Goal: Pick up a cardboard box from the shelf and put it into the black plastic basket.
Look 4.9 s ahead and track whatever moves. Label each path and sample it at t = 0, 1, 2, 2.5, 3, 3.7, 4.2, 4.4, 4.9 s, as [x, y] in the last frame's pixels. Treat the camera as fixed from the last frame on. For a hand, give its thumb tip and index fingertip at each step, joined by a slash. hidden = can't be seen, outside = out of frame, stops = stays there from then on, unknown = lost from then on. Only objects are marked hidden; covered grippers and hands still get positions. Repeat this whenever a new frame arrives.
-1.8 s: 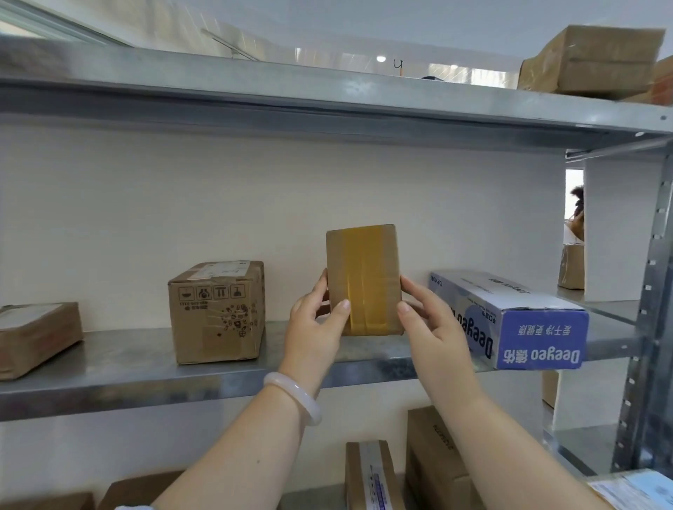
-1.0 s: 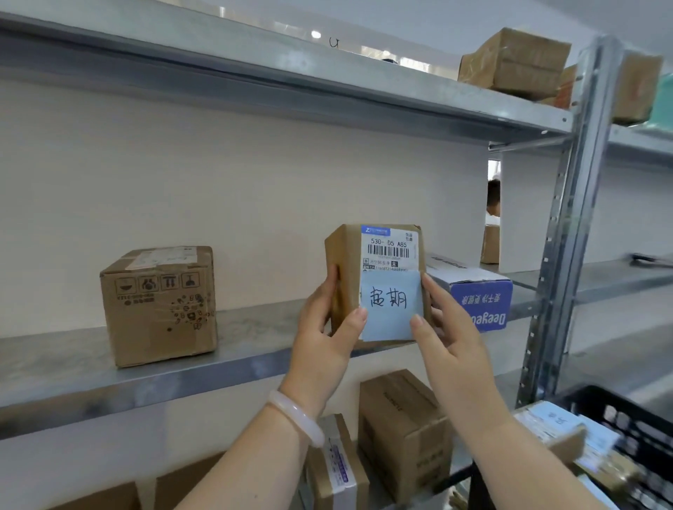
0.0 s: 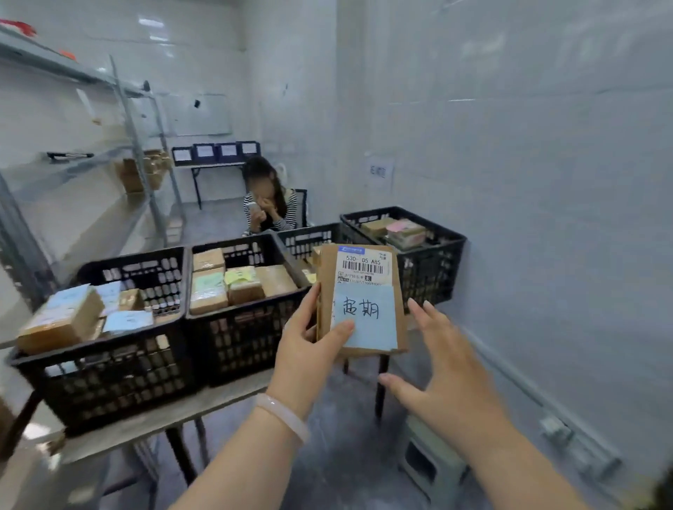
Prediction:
small yellow-taped box with blue note: [361, 300] outside outside outside outside outside outside outside outside
left hand: [350, 325]/[326, 282] outside outside outside outside outside outside outside [621, 431]/[585, 366]
right hand: [380, 377]/[412, 296] outside outside outside outside outside outside outside outside/[670, 377]

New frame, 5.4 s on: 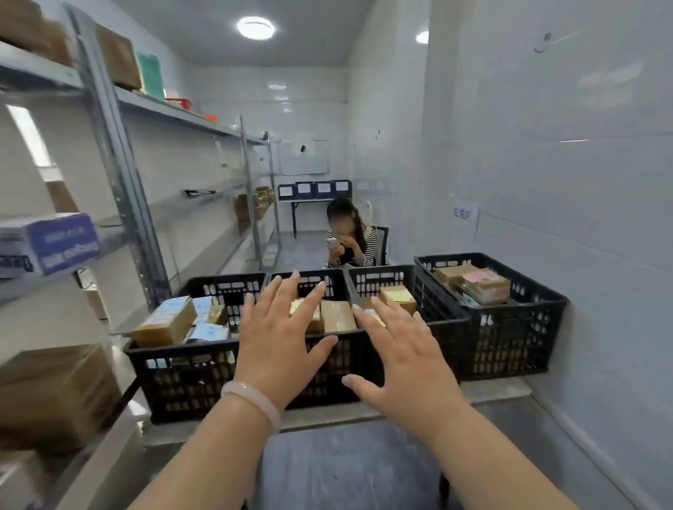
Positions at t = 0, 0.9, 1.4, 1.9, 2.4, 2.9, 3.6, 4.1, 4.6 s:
blue and white Deeyeo box: [44, 245] [44, 245] [17, 239] [13, 226] [21, 200] [15, 198] [9, 215] [29, 228] [30, 232]
left hand: [332, 338]/[318, 285] [15, 251]/outside [16, 209]/outside [24, 228]/outside [62, 204]/outside [43, 211]/outside [24, 217]/outside [25, 216]/outside [47, 216]/outside
right hand: [341, 372]/[355, 300] [18, 246]/[3, 201] [52, 195]/[48, 206] [49, 210]/[39, 203] [67, 207]/[53, 187] [72, 209]/[54, 190] [59, 223]/[46, 193] [59, 218]/[45, 205] [42, 205]/[35, 206]

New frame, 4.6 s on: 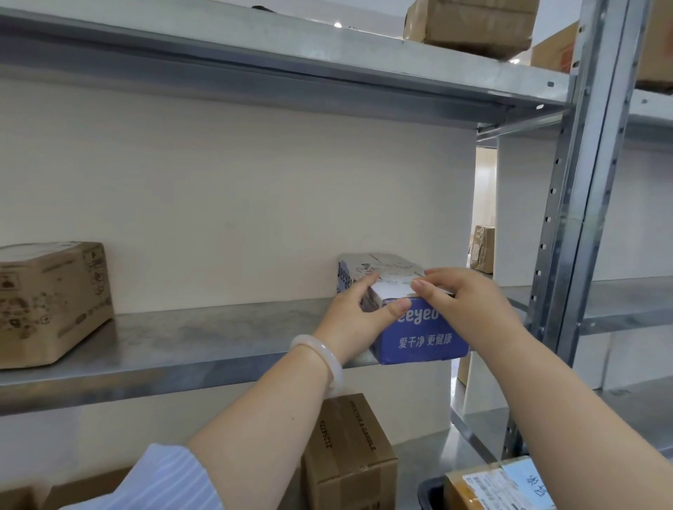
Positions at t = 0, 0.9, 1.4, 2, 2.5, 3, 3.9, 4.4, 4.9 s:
left hand: [408, 301]/[381, 270] outside unknown
right hand: [412, 283]/[417, 277] outside unknown

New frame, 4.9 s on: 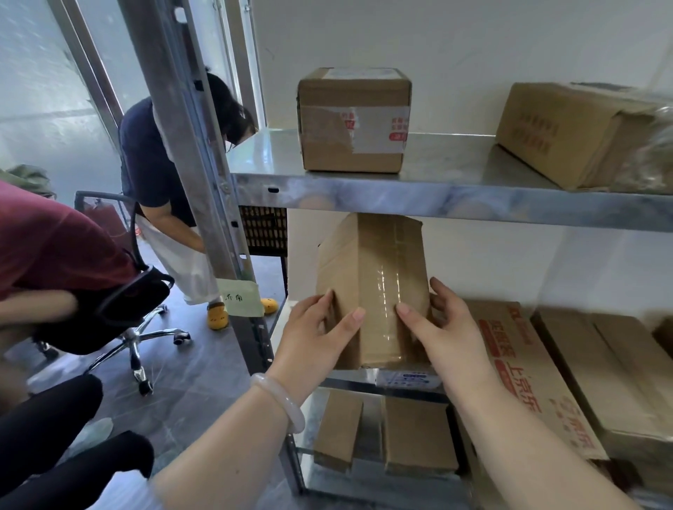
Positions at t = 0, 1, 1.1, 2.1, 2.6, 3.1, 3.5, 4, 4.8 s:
plain cardboard box with green note: [373, 291] [370, 294] [388, 297] hidden hidden hidden hidden hidden hidden
left hand: [360, 307]/[331, 284] [345, 318]/[313, 265] [363, 316]/[337, 270] unknown
right hand: [398, 305]/[424, 274] [396, 315]/[422, 264] [410, 324]/[441, 270] unknown

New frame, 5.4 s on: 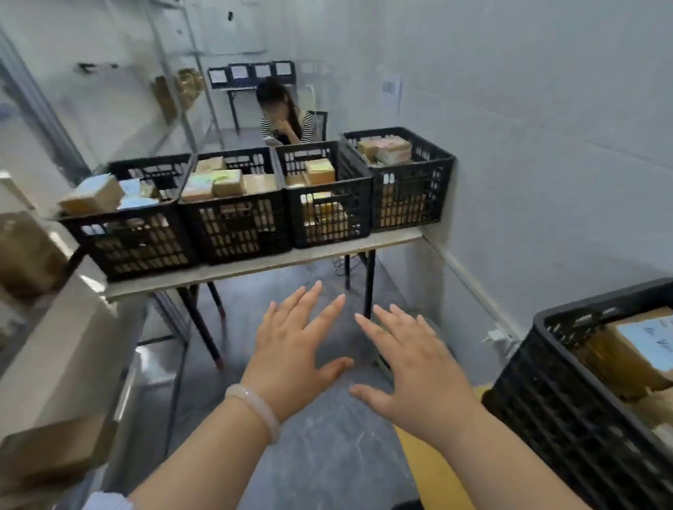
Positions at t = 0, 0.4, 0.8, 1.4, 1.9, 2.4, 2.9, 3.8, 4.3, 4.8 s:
left hand: [351, 358]/[340, 295] outside unknown
right hand: [348, 385]/[356, 310] outside unknown

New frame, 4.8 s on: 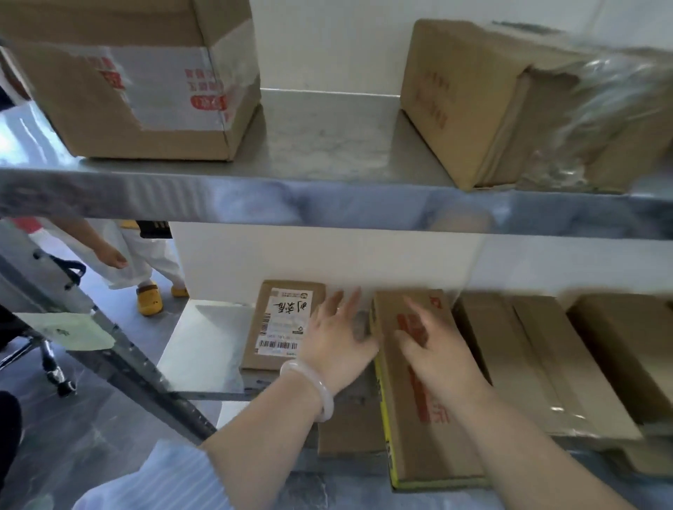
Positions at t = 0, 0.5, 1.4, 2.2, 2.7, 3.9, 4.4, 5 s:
long JDL box with red print and yellow tape: [426, 387] [435, 387] [432, 373] [417, 360] [416, 362] hidden hidden hidden
left hand: [379, 332]/[358, 283] [425, 381]/[392, 328] [463, 368]/[386, 316] [393, 342]/[394, 311] [418, 357]/[372, 298] unknown
right hand: [393, 332]/[403, 295] [459, 364]/[467, 325] [470, 379]/[470, 324] [456, 359]/[446, 322] [446, 344]/[445, 312] unknown

